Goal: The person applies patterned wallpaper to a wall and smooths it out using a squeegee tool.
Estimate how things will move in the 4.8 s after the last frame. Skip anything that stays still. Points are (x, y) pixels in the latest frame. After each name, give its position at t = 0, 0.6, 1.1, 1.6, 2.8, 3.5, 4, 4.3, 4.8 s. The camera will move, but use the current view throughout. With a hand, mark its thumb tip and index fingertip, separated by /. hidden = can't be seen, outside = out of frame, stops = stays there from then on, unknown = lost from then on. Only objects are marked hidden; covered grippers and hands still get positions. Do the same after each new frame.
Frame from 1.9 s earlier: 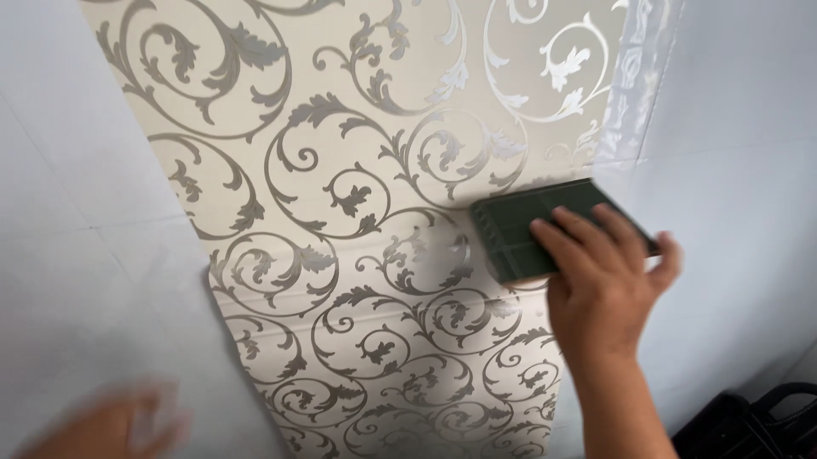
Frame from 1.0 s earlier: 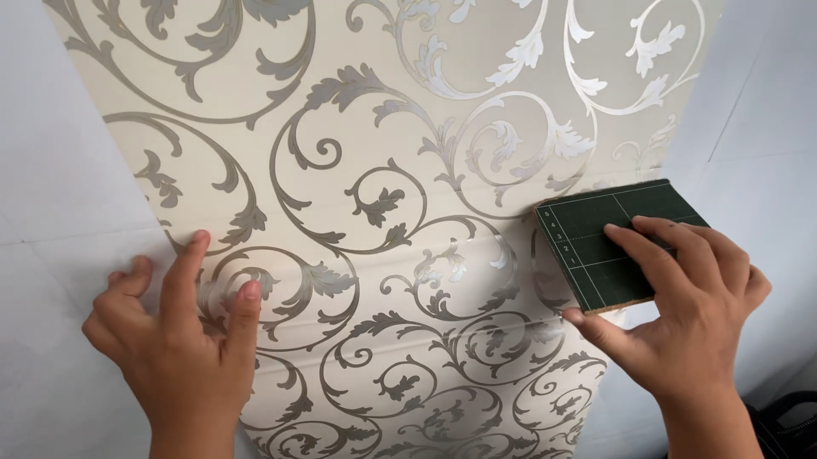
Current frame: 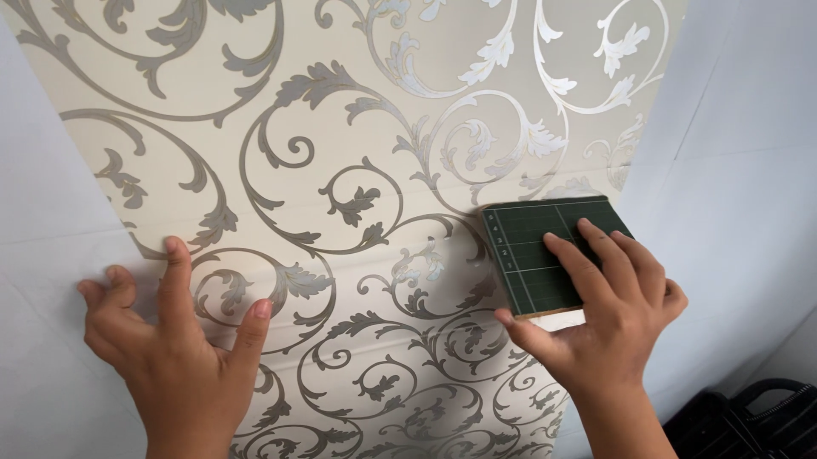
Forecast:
dark green squeegee card: (562, 255) (585, 231) (692, 199) outside outside (794, 250) (779, 252) (798, 232) (738, 221)
left hand: (266, 304)/(176, 245) (263, 307)/(172, 248) (263, 318)/(173, 254) (238, 342)/(180, 282) (472, 232)/(475, 77) (528, 221)/(474, 54) (507, 194)/(461, 58) (333, 216)/(275, 65) (149, 254)/(122, 162)
right hand: (498, 307)/(559, 242) (516, 287)/(584, 221) (689, 231)/(702, 204) outside/(800, 229) (814, 261)/(801, 258) (793, 282)/(776, 280) (787, 280)/(771, 277) (792, 268)/(777, 264) (713, 252)/(721, 243)

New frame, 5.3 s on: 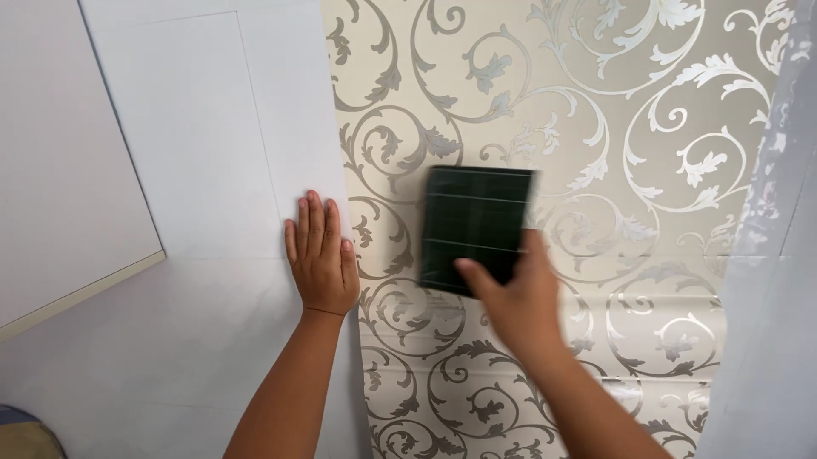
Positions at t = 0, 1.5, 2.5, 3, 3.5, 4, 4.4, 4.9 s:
dark green squeegee card: (476, 229) (541, 182) outside (801, 375) (774, 370) (770, 367) (758, 358) (734, 362)
cream wallpaper sheet with silver scrolls: (530, 283) (530, 283) (530, 283) (525, 275) (525, 277) (520, 271) (518, 271) (523, 276)
left hand: (343, 240)/(329, 200) (363, 243)/(324, 199) (362, 316)/(360, 280) (321, 303)/(348, 312) (341, 306)/(356, 324) (332, 298)/(358, 306) (326, 296)/(362, 298) (346, 302)/(373, 306)
right hand: (465, 262)/(501, 241) (550, 217)/(592, 186) outside/(795, 376) (811, 374)/(774, 375) (799, 362)/(761, 366) (795, 351)/(757, 356) (784, 351)/(744, 362) (751, 360)/(730, 369)

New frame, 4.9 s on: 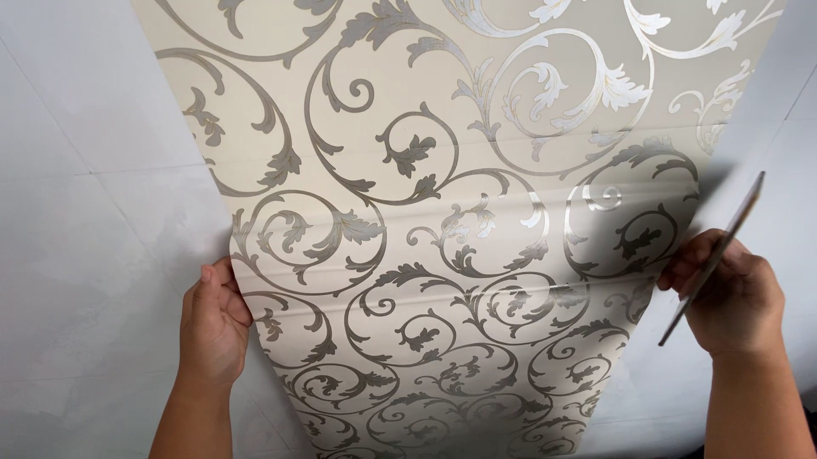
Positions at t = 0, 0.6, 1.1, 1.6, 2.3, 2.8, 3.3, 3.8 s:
dark green squeegee card: (712, 259) (684, 270) (669, 280) (666, 286) (742, 277) (708, 160) (650, 157) outside
left hand: (198, 265)/(256, 253) (218, 271)/(257, 259) (227, 282)/(264, 276) (239, 292)/(270, 289) (227, 297)/(264, 293) (260, 305)/(272, 295) (272, 296)/(280, 295) (273, 295)/(281, 297)
right hand: (733, 255)/(705, 266) (707, 262)/(679, 268) (691, 273)/(655, 266) (687, 280)/(651, 269) (765, 273)/(722, 262) (677, 213)/(716, 189) (626, 205)/(664, 192) (789, 219)/outside

